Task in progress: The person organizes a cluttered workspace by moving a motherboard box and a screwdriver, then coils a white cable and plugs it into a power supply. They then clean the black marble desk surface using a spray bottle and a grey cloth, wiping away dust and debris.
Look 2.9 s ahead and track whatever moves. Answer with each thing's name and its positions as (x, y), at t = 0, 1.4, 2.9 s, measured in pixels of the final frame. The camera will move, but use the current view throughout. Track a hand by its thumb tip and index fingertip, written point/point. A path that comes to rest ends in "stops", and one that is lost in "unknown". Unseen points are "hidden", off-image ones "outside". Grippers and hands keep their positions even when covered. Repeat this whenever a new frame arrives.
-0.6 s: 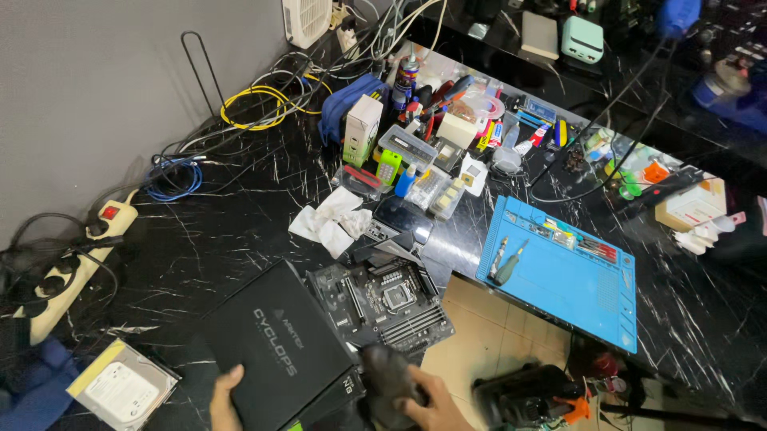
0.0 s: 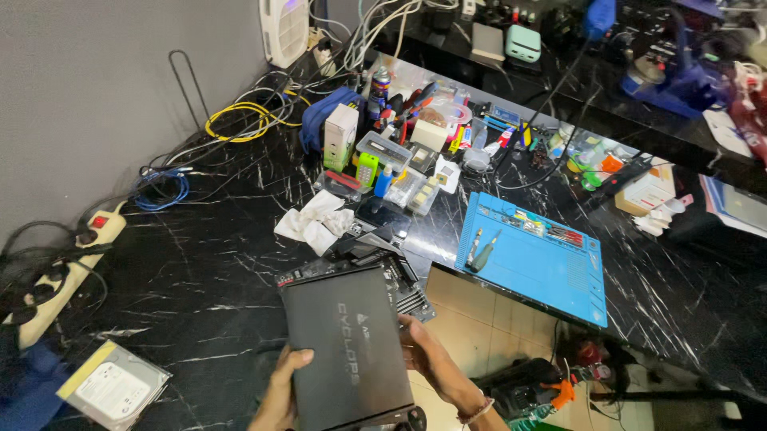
black Cyclops box: (348, 347) (707, 388) (701, 332)
left hand: (307, 358)/(314, 340) (740, 394)/(664, 344) (670, 334)/(650, 327)
right hand: (414, 328)/(391, 325) outside (734, 372)/(741, 360)

